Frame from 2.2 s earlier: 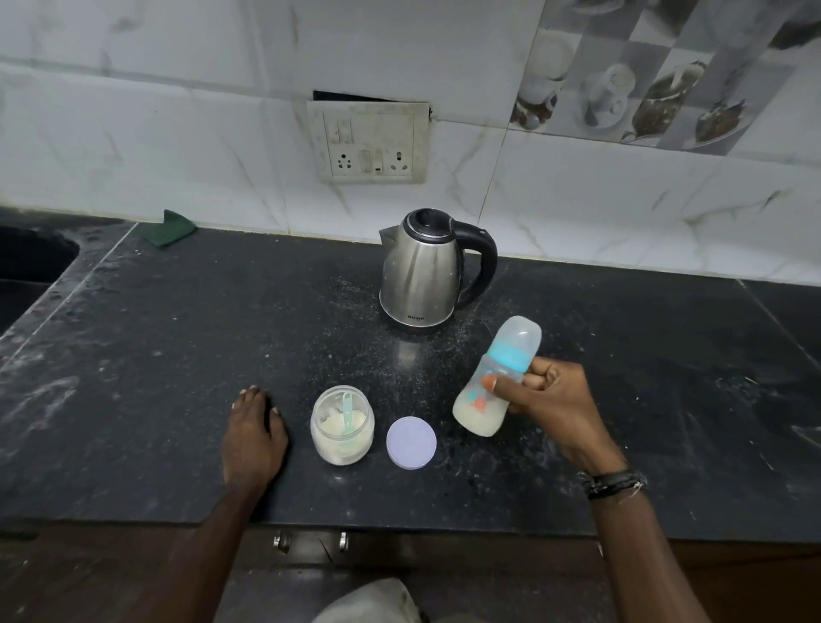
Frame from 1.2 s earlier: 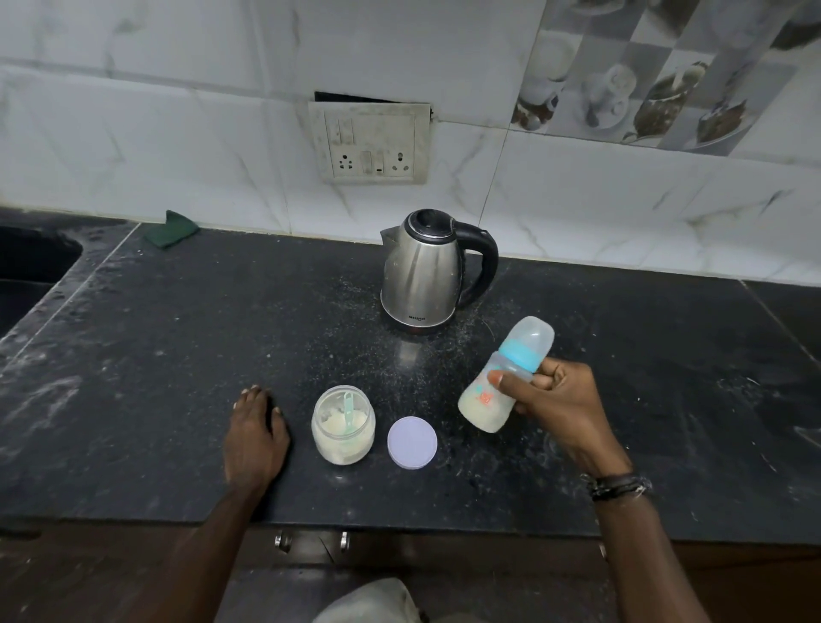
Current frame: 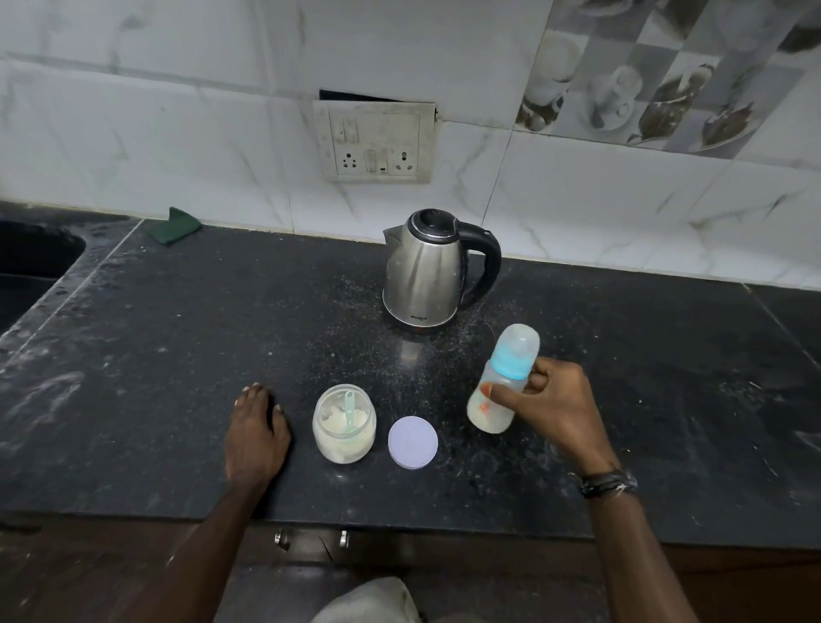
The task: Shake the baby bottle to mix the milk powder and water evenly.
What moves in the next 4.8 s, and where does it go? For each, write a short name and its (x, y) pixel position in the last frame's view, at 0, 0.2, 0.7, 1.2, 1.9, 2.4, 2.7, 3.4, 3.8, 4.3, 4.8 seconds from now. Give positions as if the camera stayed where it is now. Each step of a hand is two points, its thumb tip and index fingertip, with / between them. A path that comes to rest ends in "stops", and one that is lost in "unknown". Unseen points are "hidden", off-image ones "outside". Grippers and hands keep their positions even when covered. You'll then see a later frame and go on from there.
right hand: (486, 386)/(499, 367) (489, 385)/(501, 365) (488, 393)/(501, 371) (493, 396)/(498, 377) (491, 393)/(501, 383) (491, 387)/(502, 373) (487, 394)/(498, 378) stops

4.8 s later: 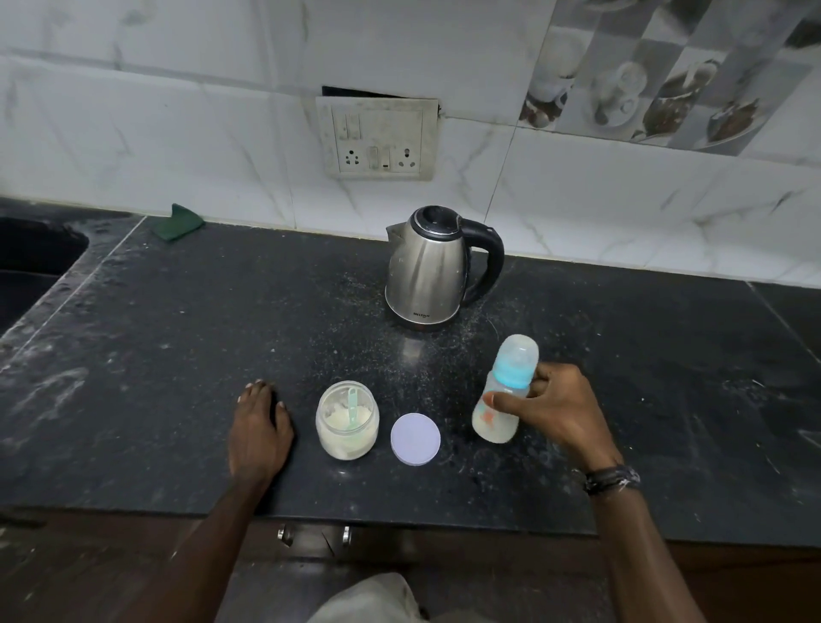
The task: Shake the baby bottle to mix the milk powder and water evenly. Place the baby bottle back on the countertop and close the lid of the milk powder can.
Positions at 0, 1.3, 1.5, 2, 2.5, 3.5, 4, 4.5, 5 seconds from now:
baby bottle with blue collar: (505, 388) (503, 401) (499, 398) (498, 401) (496, 400) (458, 319) (451, 327) stops
left hand: (277, 412)/(270, 396) (277, 411)/(270, 397) (277, 411)/(271, 398) (276, 410)/(271, 398) (277, 410)/(270, 395) (275, 410)/(270, 396) (277, 408)/(270, 395) (273, 405)/(271, 395) (303, 408)/(289, 383)
right hand: (487, 395)/(501, 379) (486, 406)/(503, 398) (488, 406)/(498, 393) (488, 413)/(496, 393) (490, 417)/(495, 393) (439, 329)/(465, 318) (433, 341)/(461, 325) (459, 358)/(475, 360) (391, 445)/(419, 398)

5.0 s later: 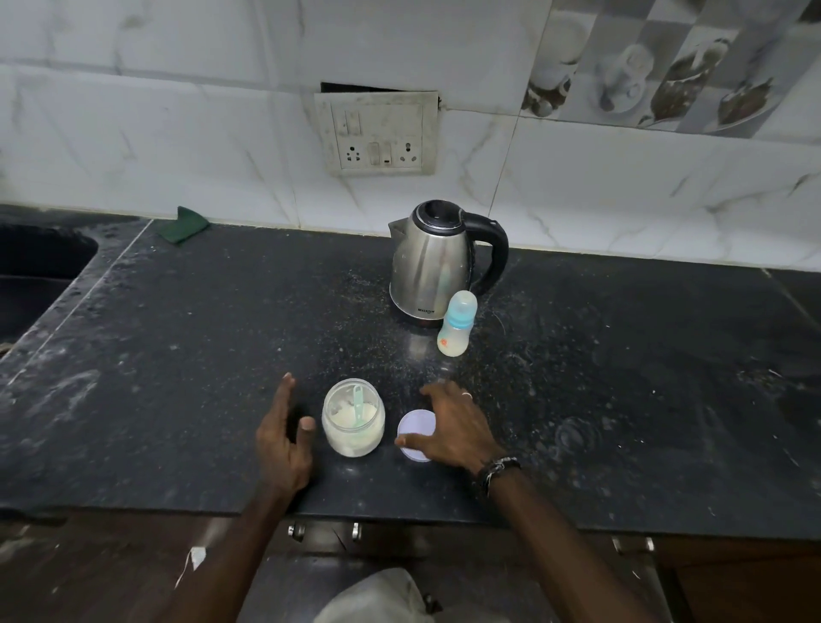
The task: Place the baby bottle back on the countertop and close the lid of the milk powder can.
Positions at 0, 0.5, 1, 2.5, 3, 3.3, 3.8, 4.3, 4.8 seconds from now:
clear milk powder jar: (353, 419) (354, 421) (354, 423) (351, 428) (351, 431) (350, 429) (358, 412) (389, 356) (403, 327)
round lavender lid: (419, 435) (423, 413) (370, 371) (348, 405) (348, 407) (348, 406) (357, 392) (390, 334) (404, 304)
left hand: (308, 406)/(295, 381) (380, 448)/(324, 384) (383, 449)/(343, 392) (383, 453)/(338, 405) (379, 454)/(334, 406) (378, 456)/(333, 409) (384, 441)/(341, 394) (411, 384)/(370, 339) (394, 367)/(383, 326)
right hand: (398, 442)/(425, 394) (401, 433)/(407, 380) (358, 395)/(389, 379) (325, 391)/(364, 379) (319, 422)/(340, 380) (314, 412)/(347, 377) (409, 400)/(415, 410) (408, 419)/(415, 420) (407, 424)/(415, 426)

